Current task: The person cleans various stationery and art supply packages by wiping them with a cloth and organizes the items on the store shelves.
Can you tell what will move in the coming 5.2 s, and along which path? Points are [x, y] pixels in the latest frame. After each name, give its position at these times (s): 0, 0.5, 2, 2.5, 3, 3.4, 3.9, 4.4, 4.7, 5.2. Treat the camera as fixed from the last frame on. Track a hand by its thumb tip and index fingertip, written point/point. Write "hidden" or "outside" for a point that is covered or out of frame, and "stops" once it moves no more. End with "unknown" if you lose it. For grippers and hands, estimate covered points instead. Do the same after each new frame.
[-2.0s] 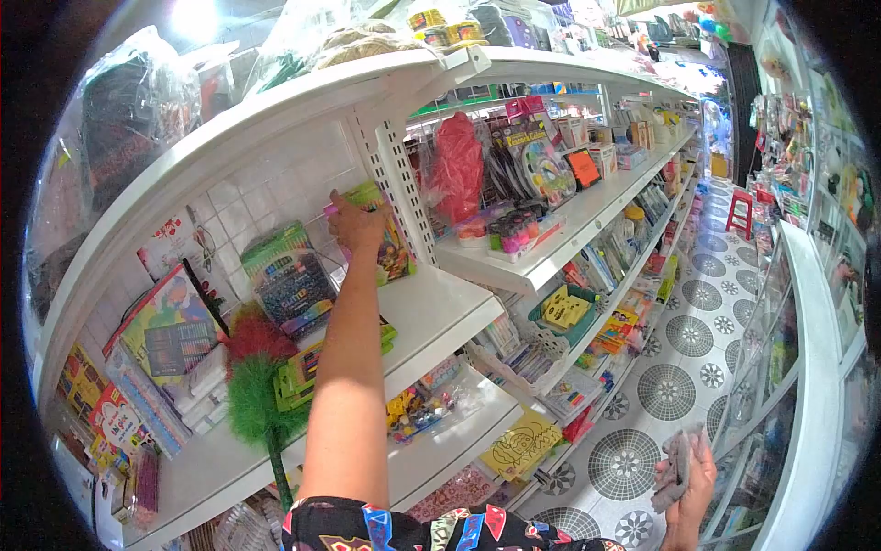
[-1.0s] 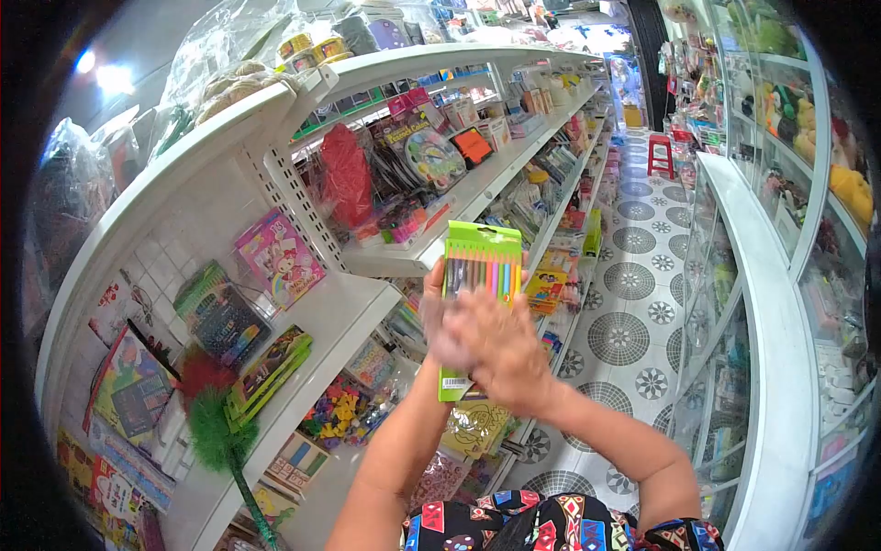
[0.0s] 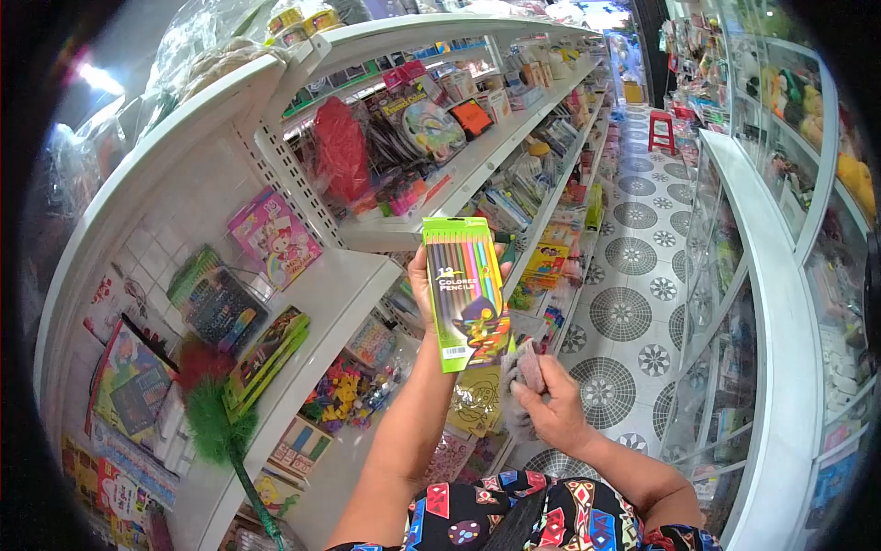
grey cleaning cloth: [520, 386] [539, 345] [484, 363] [407, 313] [344, 270] [341, 271] [345, 269] [353, 263] [381, 244] [403, 253]
green colored pencil pack: [465, 293] [506, 275] [250, 338] [248, 346] [256, 349] stops
pink oil pastel box: [275, 240] [275, 240] [275, 240] [275, 240] [275, 240] [275, 240] [277, 235] [274, 221] [273, 235] [422, 292]
left hand: [420, 246]/[469, 227] [433, 260]/[455, 252] [207, 345]/[223, 331] [211, 362]/[211, 358] [224, 358]/[182, 354] [285, 208]/[224, 212] [292, 208]/[229, 216] [255, 197]/[223, 211] [210, 219]/[236, 204] [354, 272]/[389, 229]
right hand: [520, 387]/[524, 359] [539, 337]/[558, 301] [489, 347]/[474, 324] [403, 292]/[385, 270] [346, 265]/[335, 248] [350, 267]/[338, 251] [351, 266]/[337, 246] [352, 243]/[357, 221] [387, 212]/[386, 202] [393, 239]/[391, 202]

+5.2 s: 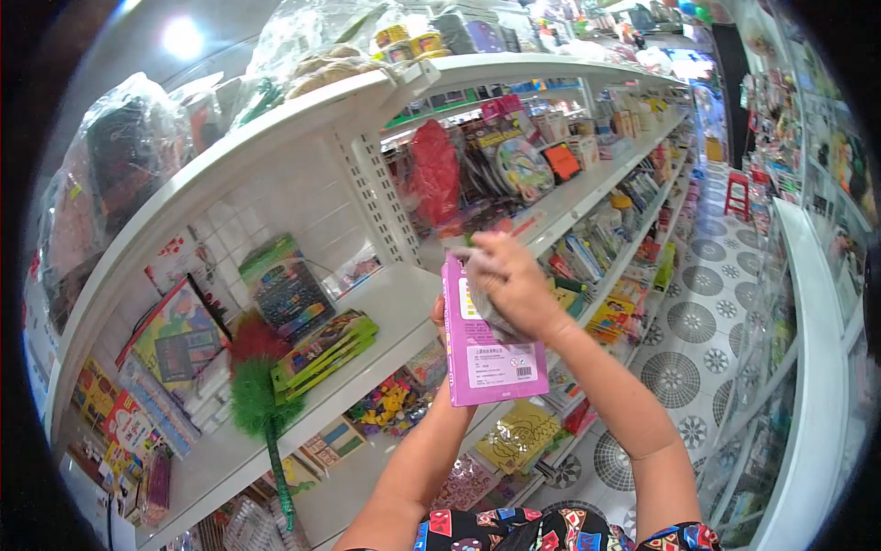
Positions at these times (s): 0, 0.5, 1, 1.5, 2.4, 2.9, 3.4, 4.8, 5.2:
grey cleaning cloth: [485, 289] [525, 335] [575, 353] [535, 420] [660, 349] [522, 413] [569, 357] [543, 445] [451, 389]
pink oil pastel box: [493, 328] [512, 340] [522, 363] [530, 363] [558, 371] [547, 375] [552, 397] [457, 361] [343, 360]
left hand: [435, 298]/[475, 264] [466, 308]/[516, 287] [476, 326]/[511, 318] [490, 322]/[522, 314] [530, 405]/[539, 379] [522, 410]/[524, 378] [527, 432]/[533, 400] [449, 418]/[451, 389] [317, 415]/[354, 397]
right hand: [478, 275]/[483, 239] [529, 350]/[527, 315] [559, 358]/[561, 344] [534, 427]/[547, 389] [658, 323]/[658, 321] [526, 420]/[526, 381] [563, 348]/[569, 340] [530, 410]/[524, 390] [414, 353]/[414, 346]

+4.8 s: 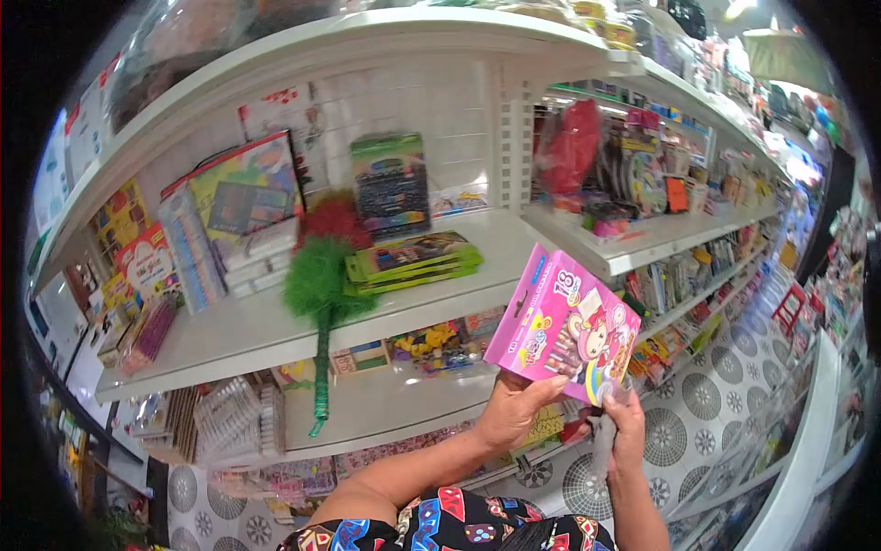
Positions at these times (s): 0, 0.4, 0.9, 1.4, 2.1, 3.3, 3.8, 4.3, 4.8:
grey cleaning cloth: [603, 434] [568, 348] [535, 357] [568, 257] [545, 252] [544, 251] [546, 251] [507, 258] [504, 265]
pink oil pastel box: [564, 325] [462, 277] [440, 276] [511, 169] [473, 173] [473, 169] [455, 164] stops
left hand: [556, 375]/[561, 349] [426, 323]/[466, 319] [404, 312]/[426, 297] [501, 163]/[483, 160] [459, 160]/[451, 153] [489, 173]/[435, 150] [414, 203]/[393, 207] [362, 264]/[346, 272] [357, 222]/[350, 211]
right hand: [610, 397]/[606, 378] [551, 300]/[544, 293] [517, 313]/[518, 295] [556, 260]/[560, 234] [548, 260]/[547, 242] [546, 258]/[546, 241] [537, 261]/[545, 244] [484, 245]/[486, 242] [481, 263]/[486, 254]

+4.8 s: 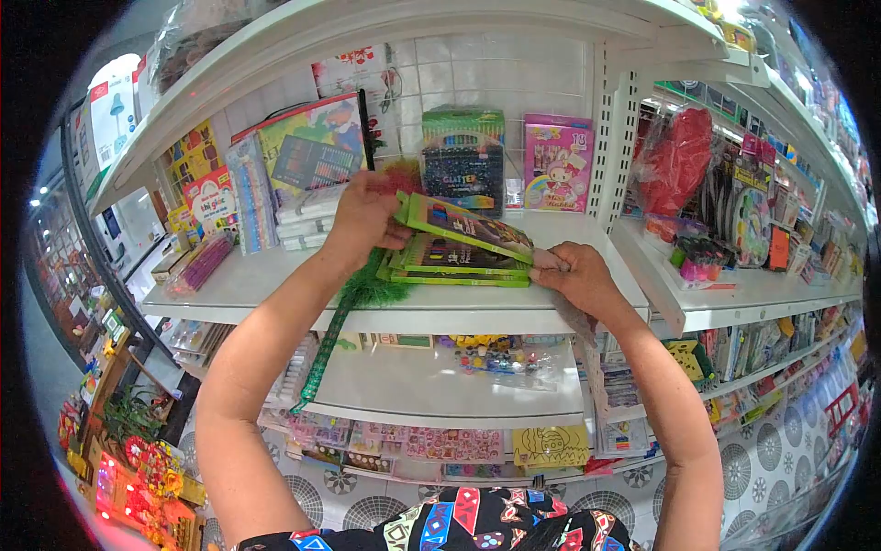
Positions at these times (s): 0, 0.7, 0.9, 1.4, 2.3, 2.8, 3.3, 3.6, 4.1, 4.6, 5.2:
grey cleaning cloth: [563, 287] [583, 284] [584, 284] [584, 285] [587, 279] [581, 280] [573, 285] [560, 287] [576, 295] [587, 302] [612, 280]
green colored pencil pack: [465, 229] [542, 152] [561, 158] [565, 168] [569, 164] stops
stack of green colored pencil packs: [458, 263] [458, 263] [458, 263] [458, 263] [458, 263] [458, 263] [464, 258] [454, 262] [474, 272] [510, 216] [561, 204]
left hand: [398, 202]/[397, 188] [533, 123]/[529, 104] [562, 127]/[544, 106] [560, 145]/[540, 113] [575, 174]/[544, 111] [433, 228]/[435, 216] [390, 251]/[394, 232] [386, 251]/[384, 235] [406, 252]/[399, 245] [483, 174]/[483, 161] [551, 186]/[551, 158]
right hand: [535, 278]/[546, 267] [566, 272]/[572, 271] [566, 273]/[574, 272] [567, 270]/[575, 271] [568, 266]/[576, 270] [552, 261]/[558, 258] [528, 265]/[552, 262] [511, 267]/[535, 262] [527, 281]/[552, 267] [549, 273]/[566, 277] [585, 248]/[585, 225]

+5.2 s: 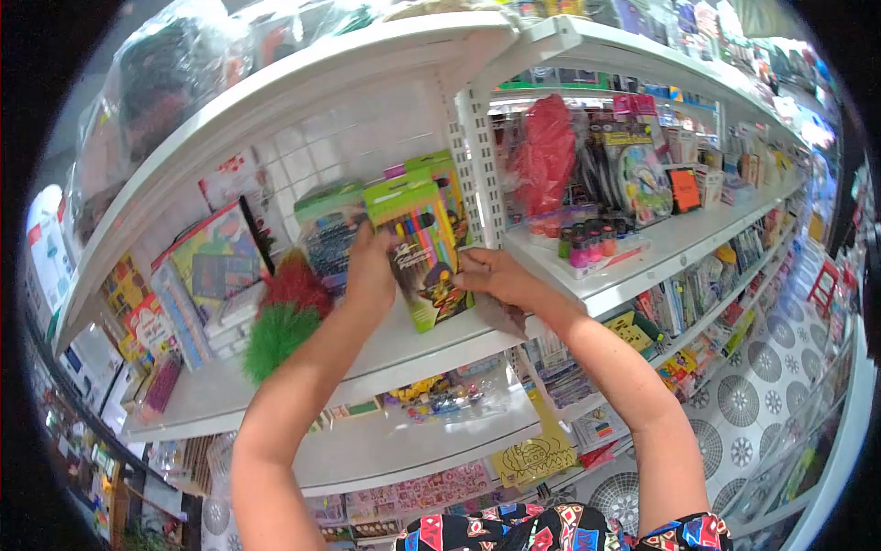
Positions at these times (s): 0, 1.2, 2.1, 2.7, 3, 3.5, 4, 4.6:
grey cleaning cloth: [493, 300] [495, 292] [494, 294] [542, 309] [624, 455] [717, 445] [709, 444] [730, 393]
stack of green colored pencil packs: [420, 251] [433, 206] [436, 202] stops
red item in clear plastic bag: [544, 157] [544, 157] [544, 157] [544, 157] [544, 157] [543, 156] [537, 153] [614, 140]
left hand: [399, 241]/[396, 214] [426, 221]/[398, 217] [462, 212]/[390, 207] [539, 211]/[499, 159] [561, 160]/[513, 109] [556, 142]/[500, 111] [539, 138]/[514, 138] [631, 141]/[627, 127]
right hand: [452, 283]/[453, 259] [471, 271]/[485, 266] [470, 271]/[483, 260] [528, 305]/[541, 292] [634, 463]/[633, 439] [708, 456]/[718, 432] [702, 455]/[710, 432] [734, 366]/[732, 356]

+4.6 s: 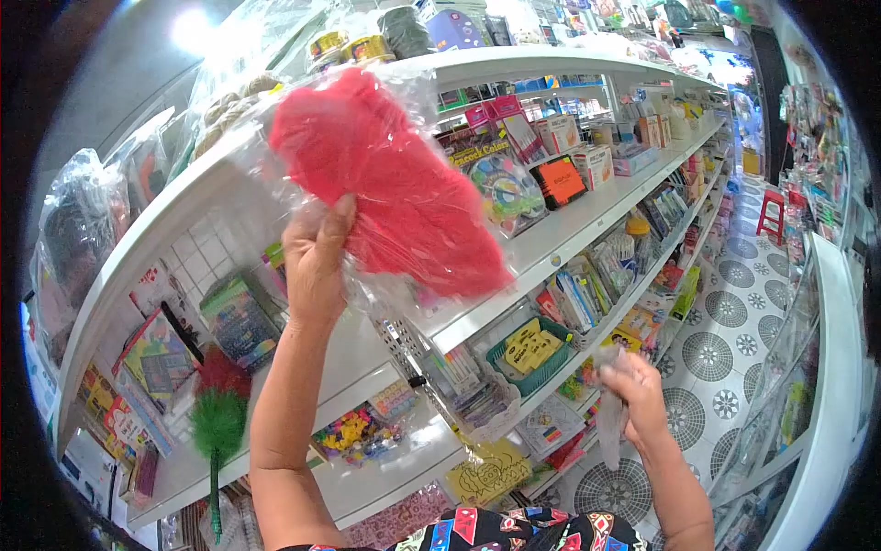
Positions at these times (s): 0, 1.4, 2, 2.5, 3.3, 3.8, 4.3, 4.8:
grey cleaning cloth: [608, 402] [684, 442] [657, 426] [588, 487] [612, 487] [631, 453] [577, 457] [549, 459]
red item in clear plastic bag: [385, 190] [647, 410] [635, 398] [579, 388] [553, 378] [562, 396] [311, 359] [260, 374]
left hand: [351, 207]/[359, 188] [648, 368]/[657, 367] [644, 412]/[643, 364] [568, 388]/[575, 377] [530, 382]/[536, 365] [538, 400]/[548, 378] [270, 362]/[284, 346] [236, 381]/[217, 376]
right hand: [605, 372]/[605, 360] [663, 452]/[670, 412] [631, 429]/[653, 398] [598, 492]/[585, 467] [621, 479]/[613, 467] [615, 416]/[614, 388] [576, 441]/[567, 436] [552, 444]/[543, 437]

